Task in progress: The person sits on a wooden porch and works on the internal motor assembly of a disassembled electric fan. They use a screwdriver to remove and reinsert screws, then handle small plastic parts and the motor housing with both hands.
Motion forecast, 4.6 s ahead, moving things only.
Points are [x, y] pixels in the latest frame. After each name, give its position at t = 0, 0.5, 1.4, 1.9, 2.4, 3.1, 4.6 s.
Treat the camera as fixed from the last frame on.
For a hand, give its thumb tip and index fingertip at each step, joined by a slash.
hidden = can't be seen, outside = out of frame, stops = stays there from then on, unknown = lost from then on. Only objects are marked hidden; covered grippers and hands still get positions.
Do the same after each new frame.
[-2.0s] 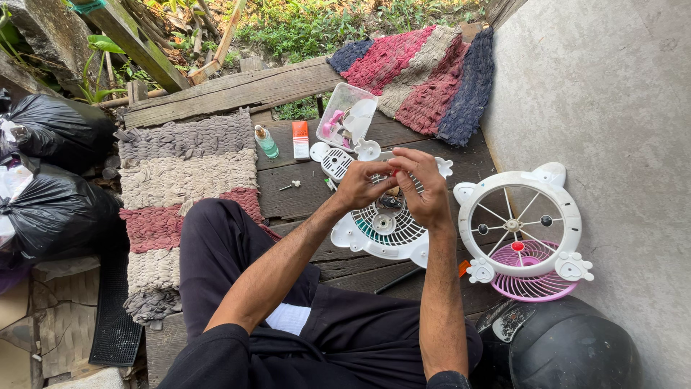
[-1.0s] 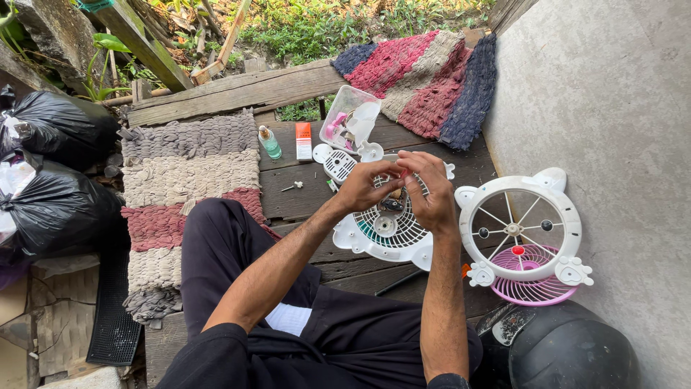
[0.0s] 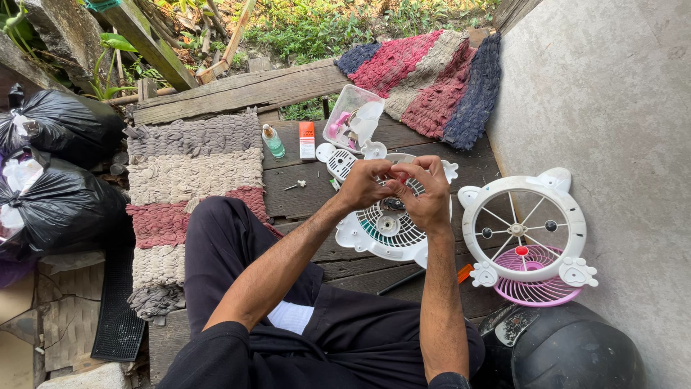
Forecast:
red-handled screwdriver: [401, 177] [408, 172] [410, 172] [409, 175] [405, 180] [419, 170] [422, 166]
left hand: [403, 191]/[400, 177] [401, 183]/[408, 165] [404, 185]/[409, 167] [405, 188]/[402, 176] [392, 205]/[394, 186] [382, 206]/[384, 205] [386, 205]/[379, 202]
right hand: [387, 185]/[394, 169] [408, 173]/[408, 161] [408, 176]/[411, 161] [398, 178]/[409, 162] [396, 185]/[395, 180] [402, 185]/[397, 186] [406, 181]/[402, 183]

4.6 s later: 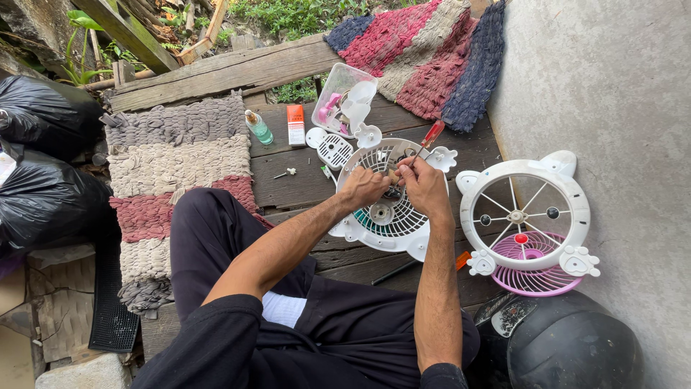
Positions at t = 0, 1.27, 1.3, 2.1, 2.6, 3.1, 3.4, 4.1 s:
red-handled screwdriver: [420, 149] [419, 149] [420, 149] [419, 150] [385, 147] [307, 174] [296, 169] [307, 170]
left hand: [384, 189]/[377, 186] [382, 188]/[378, 184] [381, 188]/[380, 183] [386, 181]/[380, 182] [335, 146]/[324, 150] [285, 164]/[275, 159] [278, 170]/[277, 162] [277, 175]/[280, 171]
right hand: [404, 165]/[399, 167] [404, 165]/[399, 166] [404, 165]/[400, 166] [403, 165]/[399, 167] [371, 168]/[372, 170] [292, 189]/[302, 187] [288, 188]/[298, 185] [307, 186]/[311, 180]

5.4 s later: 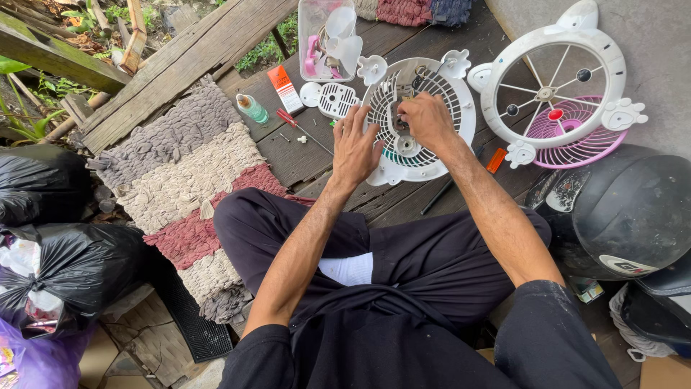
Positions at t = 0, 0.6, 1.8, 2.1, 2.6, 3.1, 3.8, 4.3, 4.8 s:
red-handled screwdriver: [304, 133] [304, 133] [304, 133] [304, 133] [304, 133] [304, 133] [307, 127] [324, 130] [402, 85]
left hand: [381, 145]/[377, 130] [395, 155]/[386, 135] [392, 158]/[383, 139] [391, 157]/[381, 140] [389, 155]/[382, 138] [322, 154]/[329, 147] [335, 154]/[340, 146] [334, 148]/[343, 143] [402, 164]/[419, 155]
right hand: [400, 116]/[399, 115] [407, 119]/[403, 118] [388, 121]/[401, 120] [385, 122]/[404, 120] [387, 121]/[402, 121] [391, 134]/[394, 116] [384, 155]/[385, 145] [372, 167]/[373, 162] [415, 119]/[397, 114]

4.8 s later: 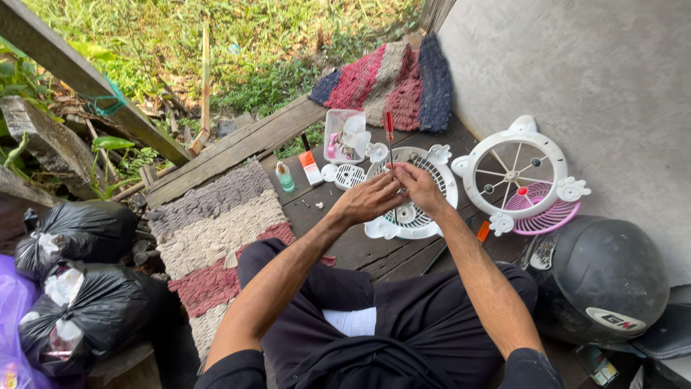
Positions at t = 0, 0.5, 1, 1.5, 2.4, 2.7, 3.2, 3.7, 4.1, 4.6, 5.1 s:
red-handled screwdriver: [391, 151] [442, 130] [438, 138] [429, 144] [418, 154] [415, 157] [417, 149] [412, 158] [426, 148] [429, 149] [422, 164]
left hand: [391, 202]/[403, 195] [413, 185]/[423, 177] [403, 184]/[403, 172] [403, 182]/[400, 180] [406, 178]/[401, 177] [398, 179]/[398, 180] [398, 177]/[399, 181] [404, 177]/[399, 176] [394, 180]/[396, 182] [397, 182]/[397, 182] [427, 172]/[424, 162]
right hand: [399, 170]/[387, 168] [436, 148]/[430, 145] [430, 148]/[428, 145] [423, 152]/[421, 149] [413, 162]/[408, 153] [408, 164]/[407, 160] [409, 164]/[404, 155] [406, 166]/[410, 164] [421, 155]/[420, 132] [434, 153]/[429, 141] [427, 160]/[435, 152]

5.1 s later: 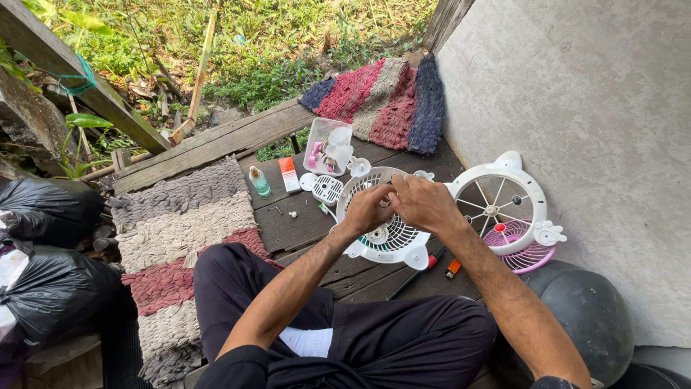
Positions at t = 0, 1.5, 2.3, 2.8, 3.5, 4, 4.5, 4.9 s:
right hand: [393, 194]/[403, 187] [390, 194]/[388, 185] [395, 193]/[396, 185] [380, 194]/[394, 182] [383, 190]/[403, 188] [379, 189]/[400, 192] [389, 191]/[392, 184] [374, 183]/[397, 197]

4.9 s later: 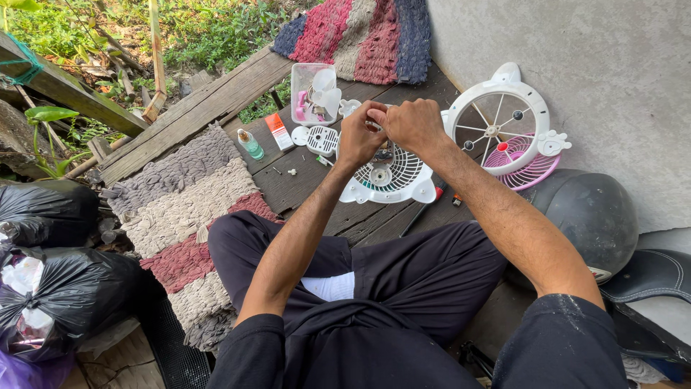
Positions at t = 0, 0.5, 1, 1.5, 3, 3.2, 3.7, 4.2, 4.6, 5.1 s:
red-handled screwdriver: [381, 126] [385, 123] [380, 124] [381, 127] [382, 130] [381, 130] [386, 132] [380, 143] hidden hidden
left hand: [394, 128]/[385, 113] [392, 130]/[390, 109] [388, 125]/[383, 110] [394, 132]/[387, 112] [393, 134]/[386, 116] [389, 130]/[386, 119] [388, 139]/[387, 123] [377, 163]/[374, 153] [378, 154]/[377, 153] [374, 159]/[383, 153]
right hand: [371, 115]/[397, 126] [382, 118]/[396, 111] [378, 124]/[391, 111] [371, 117]/[400, 126] [375, 126]/[401, 125] [376, 126]/[398, 119] [380, 125]/[395, 117] [386, 140]/[394, 136] [386, 146]/[388, 138] [380, 149]/[389, 145]

